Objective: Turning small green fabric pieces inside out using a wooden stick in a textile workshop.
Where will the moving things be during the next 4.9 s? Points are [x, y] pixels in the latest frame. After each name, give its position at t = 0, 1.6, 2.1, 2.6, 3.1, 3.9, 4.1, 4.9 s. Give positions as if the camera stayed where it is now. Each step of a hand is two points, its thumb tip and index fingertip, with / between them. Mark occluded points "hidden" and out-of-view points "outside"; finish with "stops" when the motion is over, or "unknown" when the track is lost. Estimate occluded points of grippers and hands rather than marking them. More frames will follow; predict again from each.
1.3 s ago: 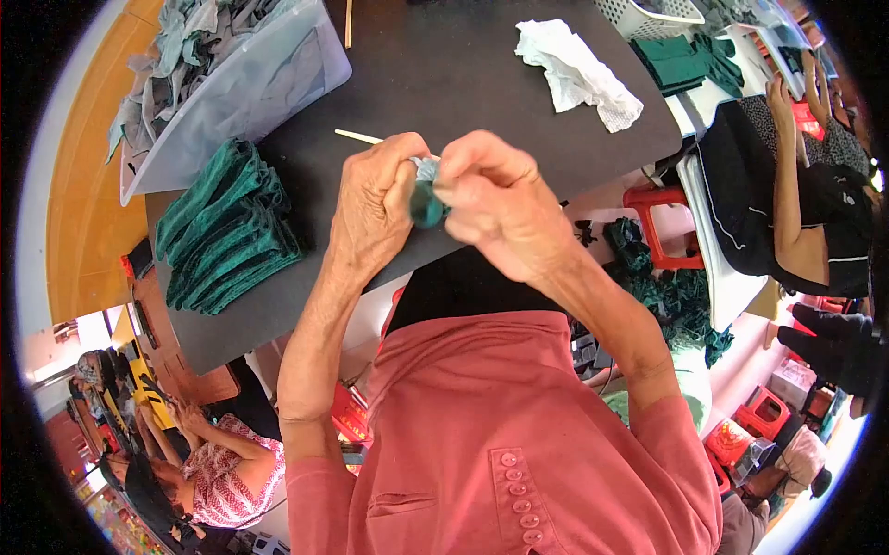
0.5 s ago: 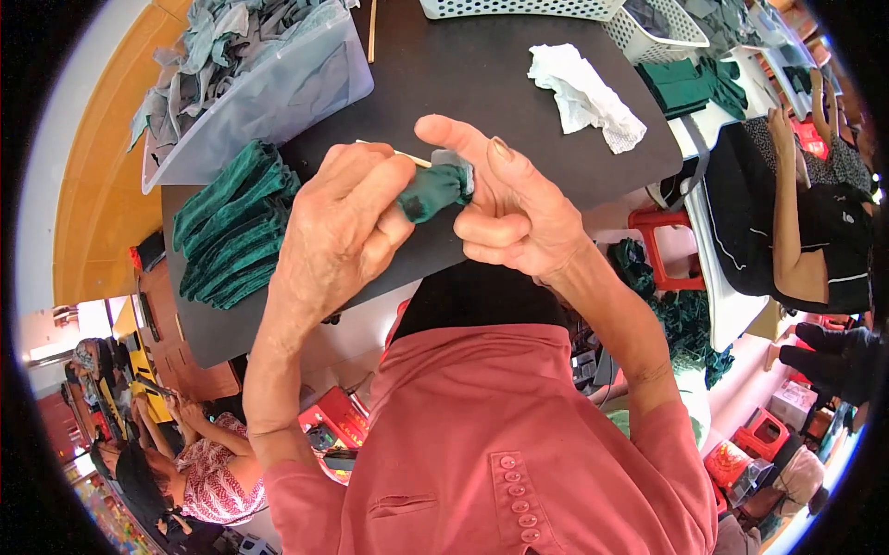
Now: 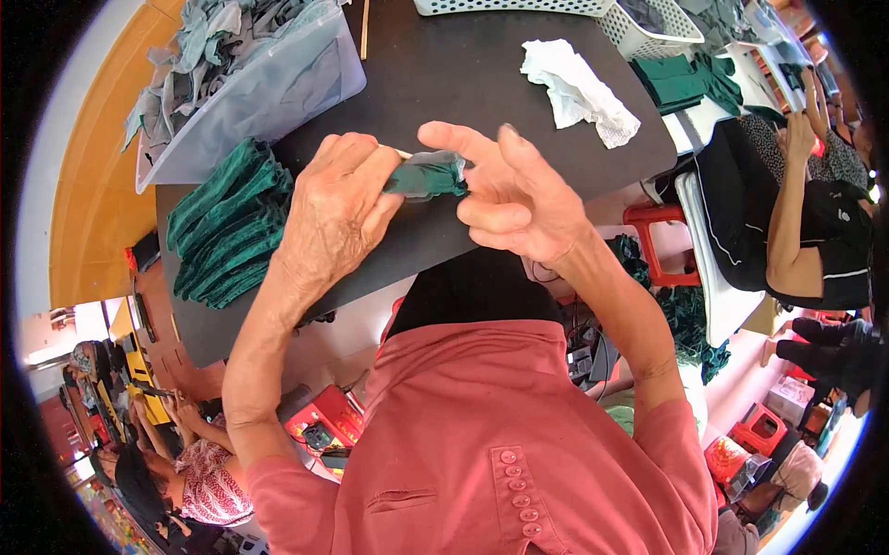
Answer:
green velvet fabric piece with gray reverse side: [428, 176] [437, 193] [436, 201] [448, 214] [467, 175] [466, 190] [477, 202] [478, 208]
pale wooden stick: [403, 154] [474, 178] [494, 174] [474, 177] stops
left hand: [389, 193]/[389, 167] [434, 216]/[450, 217] [442, 220]/[440, 192] [460, 224]/[463, 211] [508, 270]/[522, 243] [468, 184]/[489, 175] [454, 168]/[480, 156] [447, 159]/[468, 178]
right hand: [507, 121]/[420, 137] [450, 203]/[439, 174] [450, 197]/[460, 180] [458, 177]/[443, 145] [449, 140]/[455, 84] [461, 171]/[491, 94] [458, 180]/[487, 117] [455, 179]/[483, 124]

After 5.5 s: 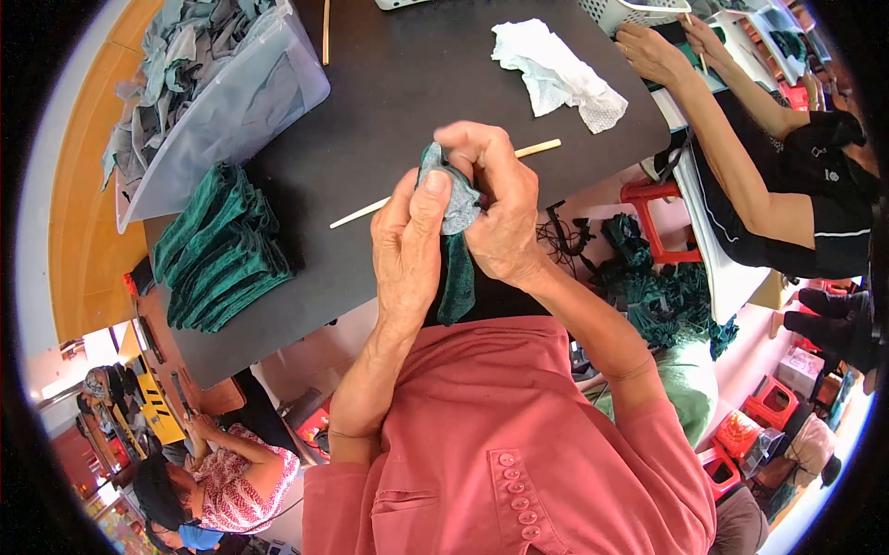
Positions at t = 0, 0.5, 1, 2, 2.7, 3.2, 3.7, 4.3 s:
green velvet fabric piece with gray reverse side: [457, 215] [464, 214] [463, 218] [448, 150] [433, 195] [435, 112] [422, 91] [433, 94]
pale wooden stick: [446, 179] [442, 179] [440, 183] [439, 182] [551, 161] [443, 172] [423, 173] [423, 173]
left hand: [431, 176]/[453, 187] [441, 188]/[452, 217] [441, 203]/[445, 220] [418, 159]/[419, 156] [419, 164]/[427, 154] [416, 127]/[421, 103] [415, 116]/[433, 119] [416, 112]/[431, 86]
right hand: [435, 183]/[445, 148] [434, 185]/[446, 135] [433, 193]/[435, 169] [440, 147]/[454, 125] [444, 157]/[444, 145] [433, 121]/[444, 106] [429, 82]/[428, 58] [422, 79]/[432, 60]

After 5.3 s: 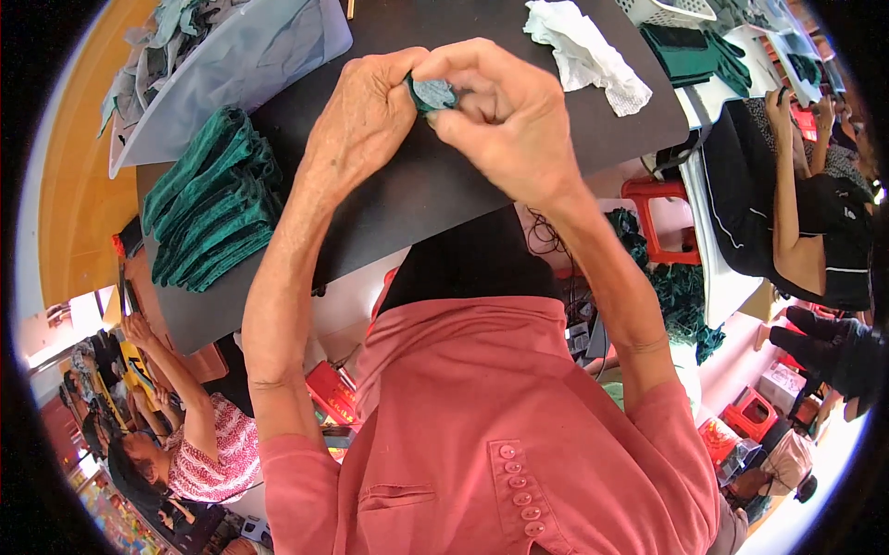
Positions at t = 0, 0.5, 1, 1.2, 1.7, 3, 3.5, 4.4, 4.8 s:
green velvet fabric piece with gray reverse side: [432, 94] [405, 90] [417, 69] [425, 90] [457, 123] [409, 93] [422, 87] [422, 105] [410, 105]
pale wooden stick: [458, 125] [458, 125] [458, 125] [458, 125] [458, 125] [458, 125] [458, 125] [458, 125] [487, 111]
left hand: [404, 82]/[434, 72] [425, 100]/[429, 64] [358, 83]/[366, 49] [365, 92]/[366, 70] [386, 146]/[397, 124] [374, 65]/[396, 54] [373, 59]/[389, 48] [354, 188]/[373, 141] [363, 147]/[360, 126]
right hand: [439, 123]/[425, 72] [507, 46]/[397, 26] [525, 18]/[440, 22] [560, 52]/[450, 48] [638, 127]/[494, 106] [478, 116]/[463, 29] [460, 118]/[460, 105] [509, 50]/[501, 44] [513, 133]/[519, 110]

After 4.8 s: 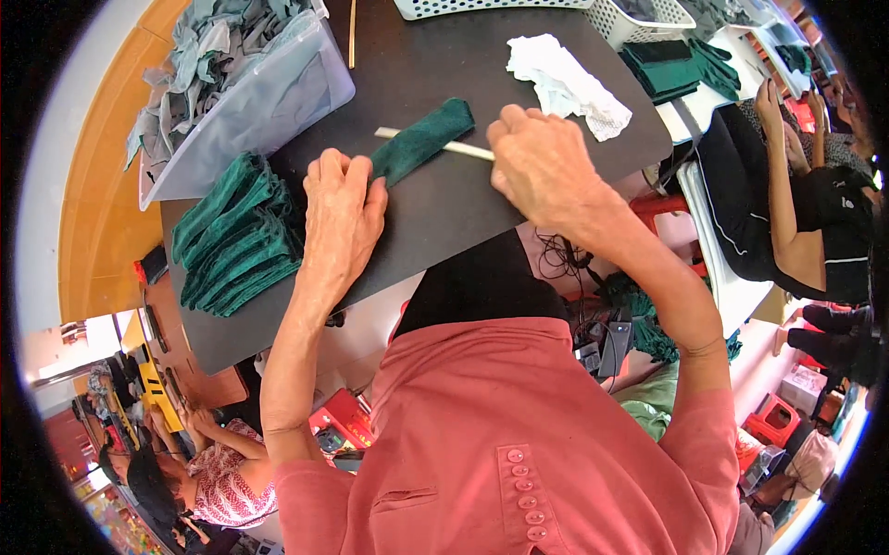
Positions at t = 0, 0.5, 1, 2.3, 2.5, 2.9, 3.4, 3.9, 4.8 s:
green velvet fabric piece with gray reverse side: [410, 147] [449, 174] [430, 176] [419, 152] [421, 173] [422, 178] [439, 201] [447, 207] [468, 203]
pale wooden stick: [472, 151] [516, 139] [504, 147] [496, 195] [497, 212] [486, 223] [484, 231] [490, 227] [502, 232]
left hand: [370, 187]/[366, 168] [446, 191]/[444, 162] [390, 188]/[391, 174] [414, 174]/[412, 173] [407, 177]/[408, 173] [408, 180]/[407, 174] [406, 175]/[377, 132] [440, 172]/[419, 118] [490, 176]/[506, 202]
right hand: [504, 166]/[507, 144] [560, 181]/[558, 161] [535, 212]/[537, 194] [543, 244]/[528, 245] [544, 262]/[530, 264] [532, 259]/[522, 263] [512, 256]/[497, 271] [519, 255]/[509, 251] [503, 246]/[493, 236]

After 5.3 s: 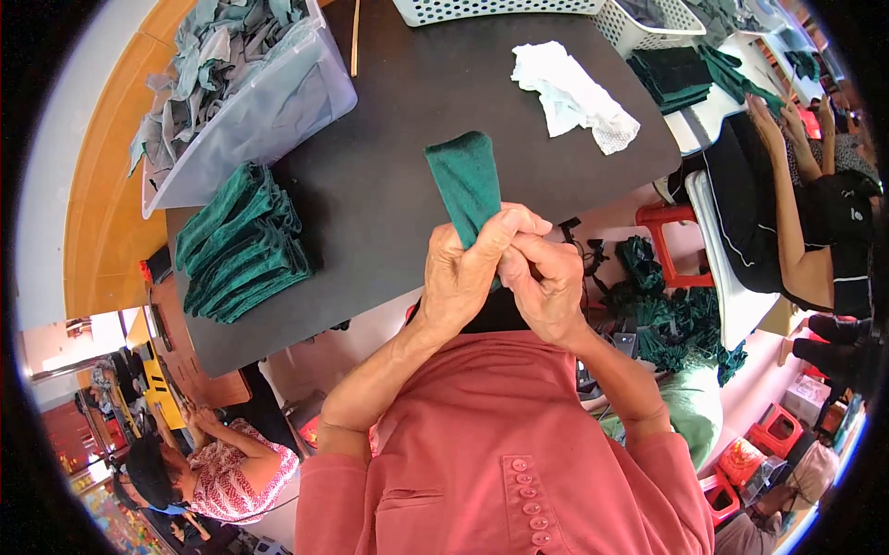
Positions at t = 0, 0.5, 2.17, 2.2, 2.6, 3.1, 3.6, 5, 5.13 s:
green velvet fabric piece with gray reverse side: [468, 191] [479, 210] [458, 238] [460, 238] [467, 232] [471, 237] [482, 238] stops
left hand: [508, 218]/[527, 231] [472, 220]/[476, 218] [429, 214]/[449, 218] [434, 215]/[453, 220] [440, 213]/[452, 223] [440, 206]/[448, 226] [457, 204]/[468, 218] [446, 217]/[456, 225] [454, 218]/[443, 226]
right hand: [500, 250]/[493, 239] [509, 250]/[498, 241] [492, 259]/[486, 254] [492, 258]/[488, 251] [509, 242]/[510, 232] [500, 252]/[499, 242] [501, 252]/[494, 245] [497, 265]/[496, 255] [505, 255]/[507, 245]

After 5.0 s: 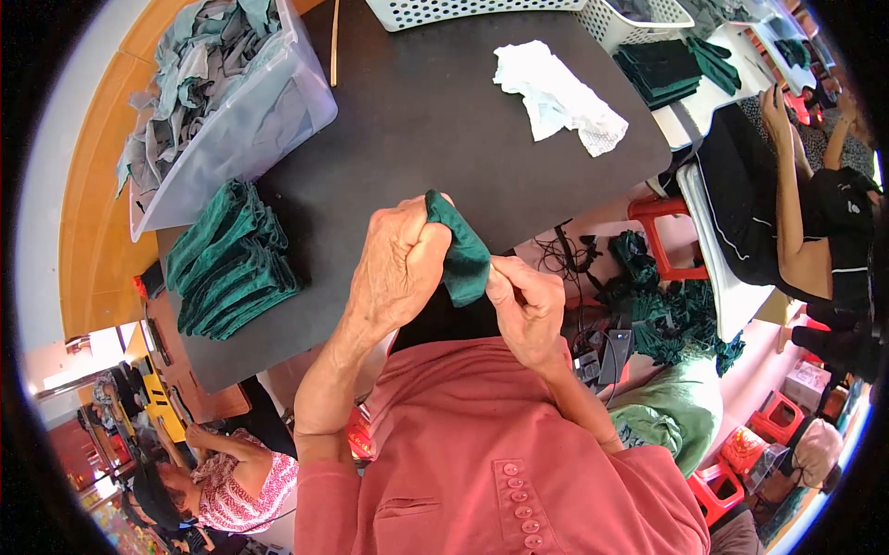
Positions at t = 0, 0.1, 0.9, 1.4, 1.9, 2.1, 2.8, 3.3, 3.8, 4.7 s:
green velvet fabric piece with gray reverse side: [463, 251] [466, 249] [471, 260] [477, 271] [478, 281] [478, 278] [486, 299] [484, 288] [492, 284] [489, 258]
left hand: [429, 230]/[440, 237] [437, 231]/[427, 240] [456, 230]/[479, 211] [443, 245]/[485, 220] [449, 262]/[471, 258] [456, 257]/[459, 254] [453, 289]/[465, 287] [453, 277]/[450, 281] [466, 269]/[464, 271] [459, 243]/[452, 224]
right hand: [485, 276]/[483, 265] [492, 266]/[493, 255] [486, 282]/[480, 272] [497, 287]/[495, 270] [497, 291]/[496, 276] [495, 291]/[493, 278] [500, 310]/[498, 293] [496, 294]/[489, 290] [499, 281]/[485, 286] [507, 264]/[486, 277]

